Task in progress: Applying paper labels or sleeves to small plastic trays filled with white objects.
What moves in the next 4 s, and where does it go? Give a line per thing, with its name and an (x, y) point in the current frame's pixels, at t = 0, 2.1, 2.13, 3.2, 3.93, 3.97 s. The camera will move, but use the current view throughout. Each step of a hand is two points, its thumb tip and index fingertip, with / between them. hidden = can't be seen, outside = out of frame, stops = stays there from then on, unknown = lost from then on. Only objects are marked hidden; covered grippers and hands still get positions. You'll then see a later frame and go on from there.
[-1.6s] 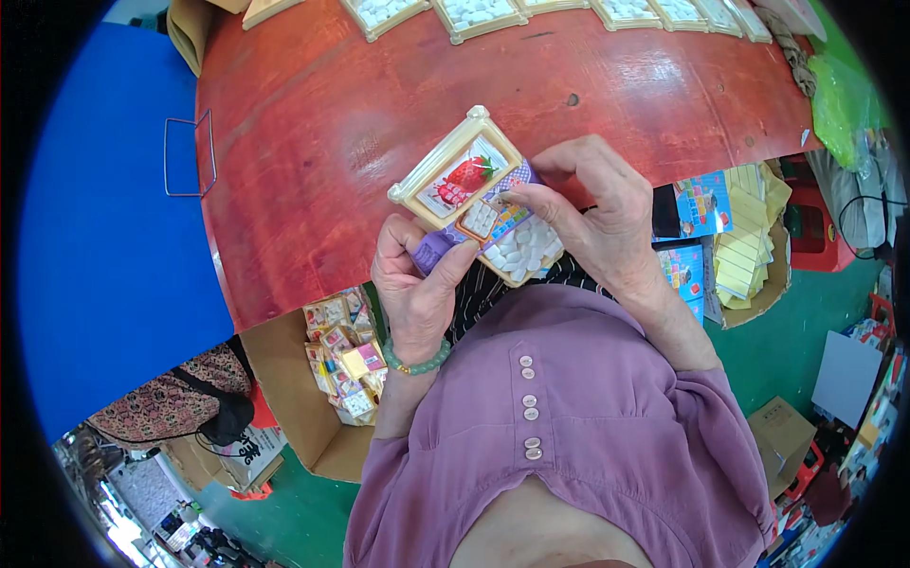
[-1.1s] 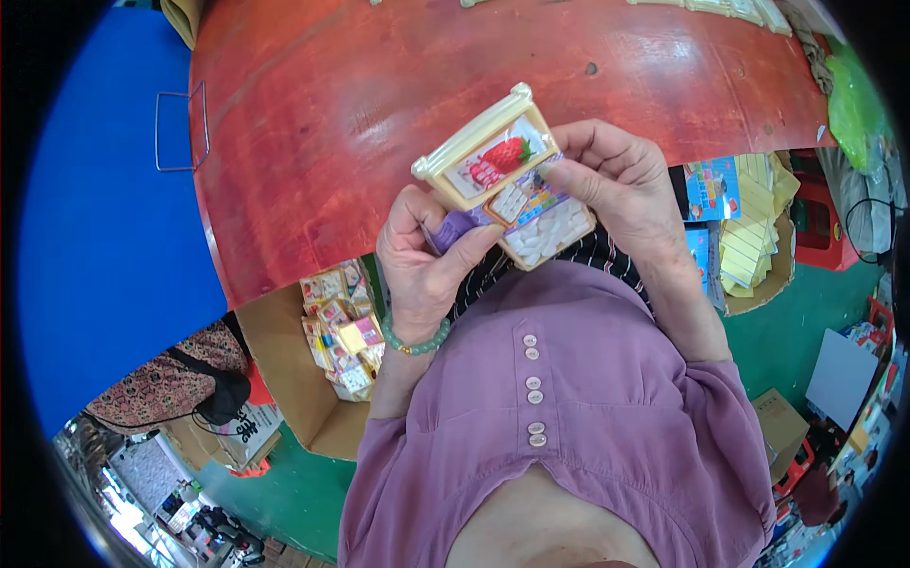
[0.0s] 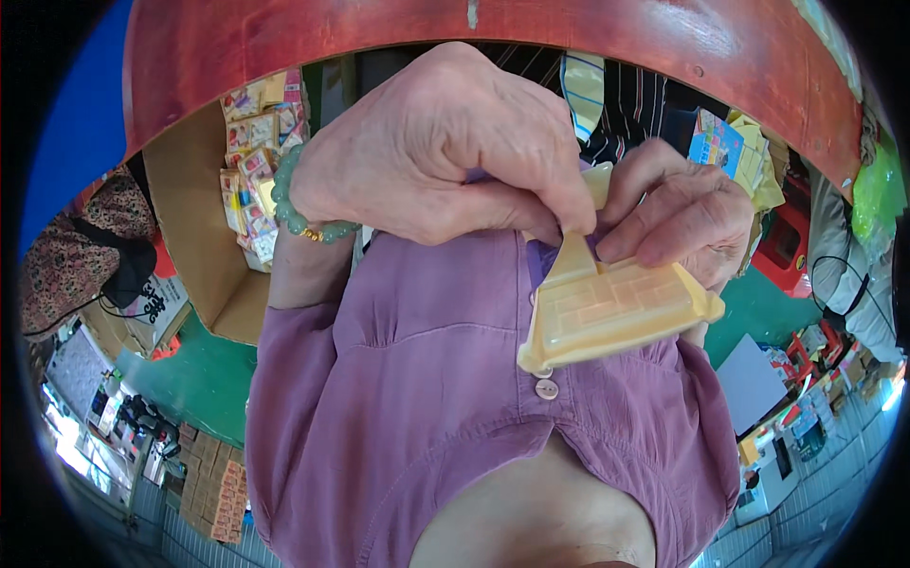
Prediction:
cream plastic tray with purple label: (604, 284) (605, 268) (609, 260) (571, 107) hidden hidden
yellow label backing sheet: (583, 94) (583, 94) (583, 94) hidden (562, 88) (562, 89)
left hand: (534, 246)/(570, 228) (593, 220)/(626, 157) (592, 212)/(624, 149) (511, 149)/(508, 107) (268, 148)/(253, 134) (293, 132)/(280, 116)
right hand: (658, 284)/(638, 260) (651, 267)/(635, 249) (651, 259)/(637, 239) (579, 151)/(591, 69) (540, 115)/(570, 70) (537, 120)/(564, 76)

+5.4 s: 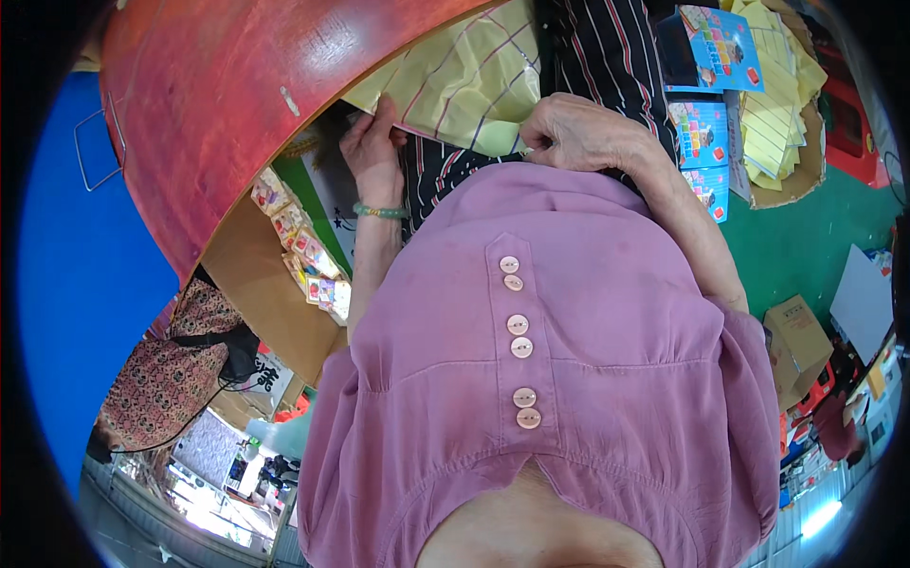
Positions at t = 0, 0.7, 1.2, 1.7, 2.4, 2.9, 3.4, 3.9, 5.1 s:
yellow label backing sheet: (462, 82) (417, 109) (414, 100) (422, 93) (417, 100) (420, 107) (430, 111) (421, 116) (417, 112)
left hand: (387, 97)/(393, 109) (376, 160)/(383, 165) (299, 143)/(309, 126) (248, 106)/(263, 82) (326, 142)/(329, 120) (335, 122)/(369, 106) (401, 122)/(410, 111) (426, 100)/(432, 90) (463, 105)/(460, 92)
right hand: (540, 155)/(560, 147) (531, 164)/(546, 155) (532, 124)/(527, 115) (459, 63)/(444, 13) (449, 50)/(453, 2) (446, 57)/(447, 6) (440, 104)/(442, 31) (456, 117)/(474, 25) (493, 97)/(484, 88)

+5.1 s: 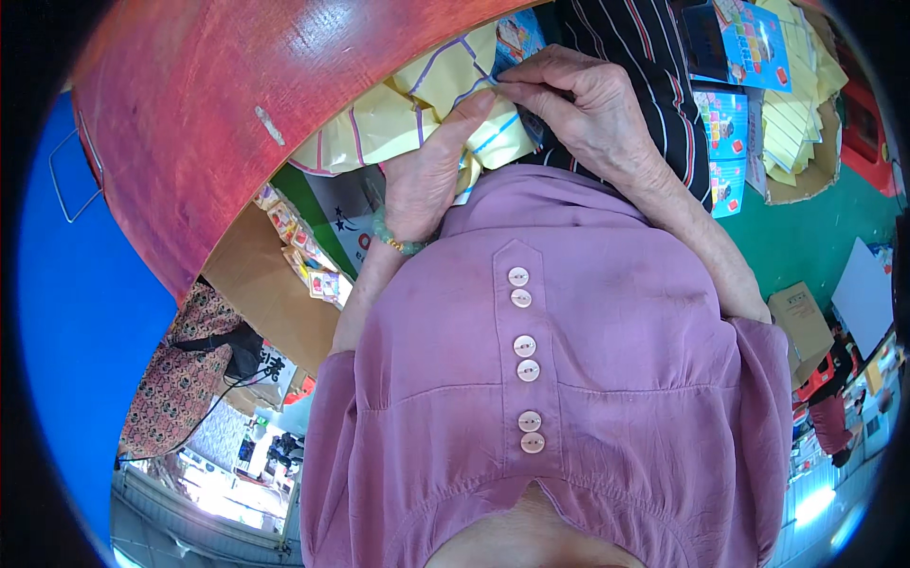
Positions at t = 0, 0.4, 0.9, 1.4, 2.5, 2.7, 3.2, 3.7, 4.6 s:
yellow label backing sheet: (427, 108) (434, 99) (430, 102) (440, 102) (461, 100) (472, 96) (449, 91) (493, 81) hidden
blue printed label strip: (520, 35) (522, 40) (517, 39) (517, 42) (536, 44) (579, 32) (794, 52) hidden (171, 15)
left hand: (482, 101)/(476, 84) (491, 87)/(486, 74) (480, 88)/(481, 74) (488, 95)/(495, 88) (450, 86)/(436, 68) (430, 85)/(408, 66) (367, 84)/(350, 70) (427, 59)/(410, 46) (265, 254)/(208, 130)
right hand: (516, 92)/(505, 80) (530, 80)/(517, 71) (518, 81)/(509, 71) (512, 80)/(509, 69) (563, 15)/(551, 23) (624, 10)/(608, 7) (830, 96)/(818, 70) unknown

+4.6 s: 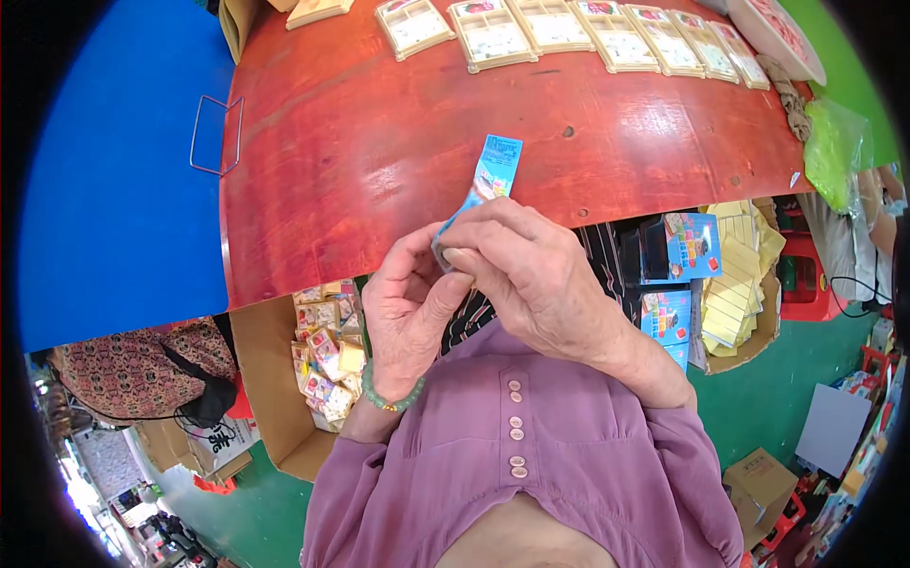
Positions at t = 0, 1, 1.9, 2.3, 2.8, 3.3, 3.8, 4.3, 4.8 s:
blue printed label strip: (486, 187) (439, 198) (355, 58) (325, 93) (304, 180) (320, 164) (363, 153) (373, 152) (374, 152)
cream plastic tray of white pieces: (414, 27) (414, 27) (418, 37) (398, 66) (377, 167) (390, 167) stops
left hand: (462, 271)/(447, 222) (350, 219)/(352, 203) (306, 82)/(316, 79) (274, 109)/(283, 106) (250, 212)/(249, 210) (271, 203)/(268, 200) (323, 183)/(317, 187) (339, 183)/(333, 192) (342, 185)/(335, 191)
right hand: (468, 255)/(463, 243) (505, 107)/(486, 129) (393, 10)/(406, 7) (372, 47)/(385, 41) (354, 127)/(371, 121) (366, 107)/(378, 116) (396, 106)/(415, 106) stops

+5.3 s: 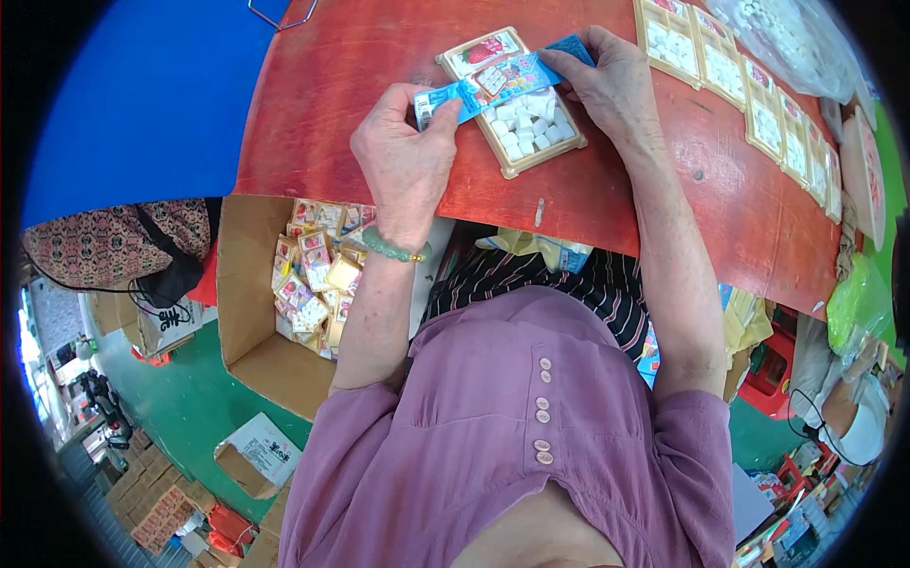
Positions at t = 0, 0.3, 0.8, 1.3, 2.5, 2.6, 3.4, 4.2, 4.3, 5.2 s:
blue printed label strip: (503, 81) (505, 81) (509, 82) (511, 80) (537, 197) (542, 200) (583, 251) (608, 338) (611, 343) (637, 300)
cream plastic tray of white pieces: (512, 102) (512, 102) (514, 103) (509, 102) (532, 209) (537, 212) (584, 249) (612, 336) (614, 341) (641, 291)
left hand: (453, 102)/(439, 102) (461, 97)/(439, 104) (487, 97)/(439, 95) (488, 97)/(437, 93) (512, 195)/(477, 170) (515, 201)/(482, 175) (561, 235)/(553, 194) (598, 313)/(590, 272) (598, 319)/(592, 278) (616, 291)/(601, 261)
right hand: (543, 51)/(559, 59) (543, 57)/(566, 51) (546, 58)/(569, 53) (533, 66)/(584, 49) (573, 199)/(606, 200) (576, 209)/(608, 210) (599, 284)/(606, 252) (622, 376)/(641, 319) (624, 383)/(645, 318) (658, 320)/(661, 302)

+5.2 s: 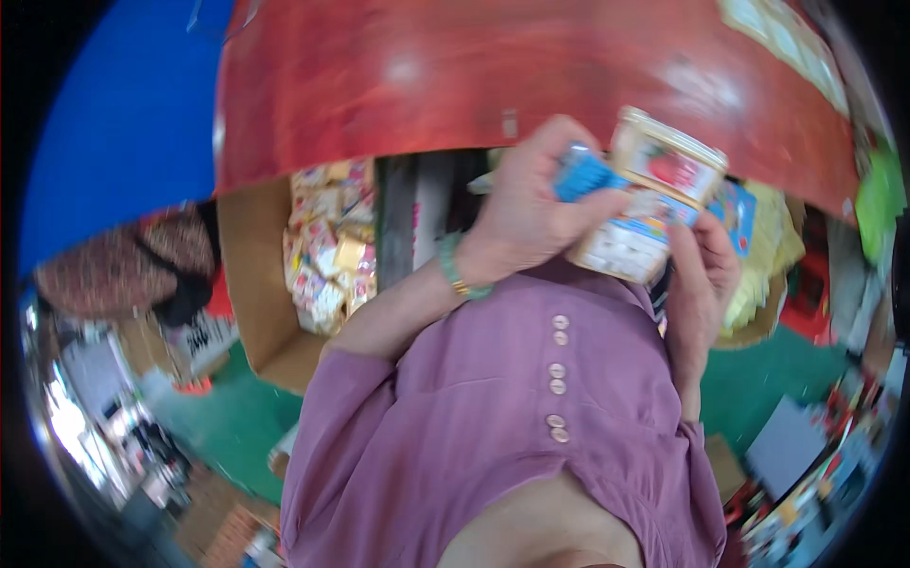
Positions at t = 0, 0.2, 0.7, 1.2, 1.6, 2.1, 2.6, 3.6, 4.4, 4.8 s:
yellow label backing sheet: (491, 170) (491, 170) (491, 170) (491, 170) (491, 170) (491, 170) (491, 170) (491, 170) (564, 159) (557, 165)
blue printed label strip: (647, 209) (652, 204) (578, 249) (585, 239) (564, 241) (594, 242) (574, 240) (371, 267) (396, 250) (396, 250)
cream plastic tray of white pieces: (650, 199) (654, 194) (629, 229) (621, 213) (626, 223) (617, 274) (595, 266) (354, 244) (387, 243) (387, 243)
left hand: (620, 202)/(593, 170) (623, 200)/(589, 173) (564, 223)/(574, 219) (582, 211)/(601, 186) (576, 208)/(603, 194) (587, 230)/(611, 184) (574, 198)/(591, 157) (339, 261)/(335, 247) (563, 172)/(536, 147) (538, 168)/(522, 154)
right hand: (677, 229)/(676, 208) (678, 219)/(672, 194) (633, 258)/(627, 227) (623, 238)/(621, 210) (611, 258)/(610, 231) (616, 274)/(611, 252) (607, 286)/(609, 250) (564, 274)/(562, 220) (560, 225)/(562, 182) (560, 214)/(560, 174)

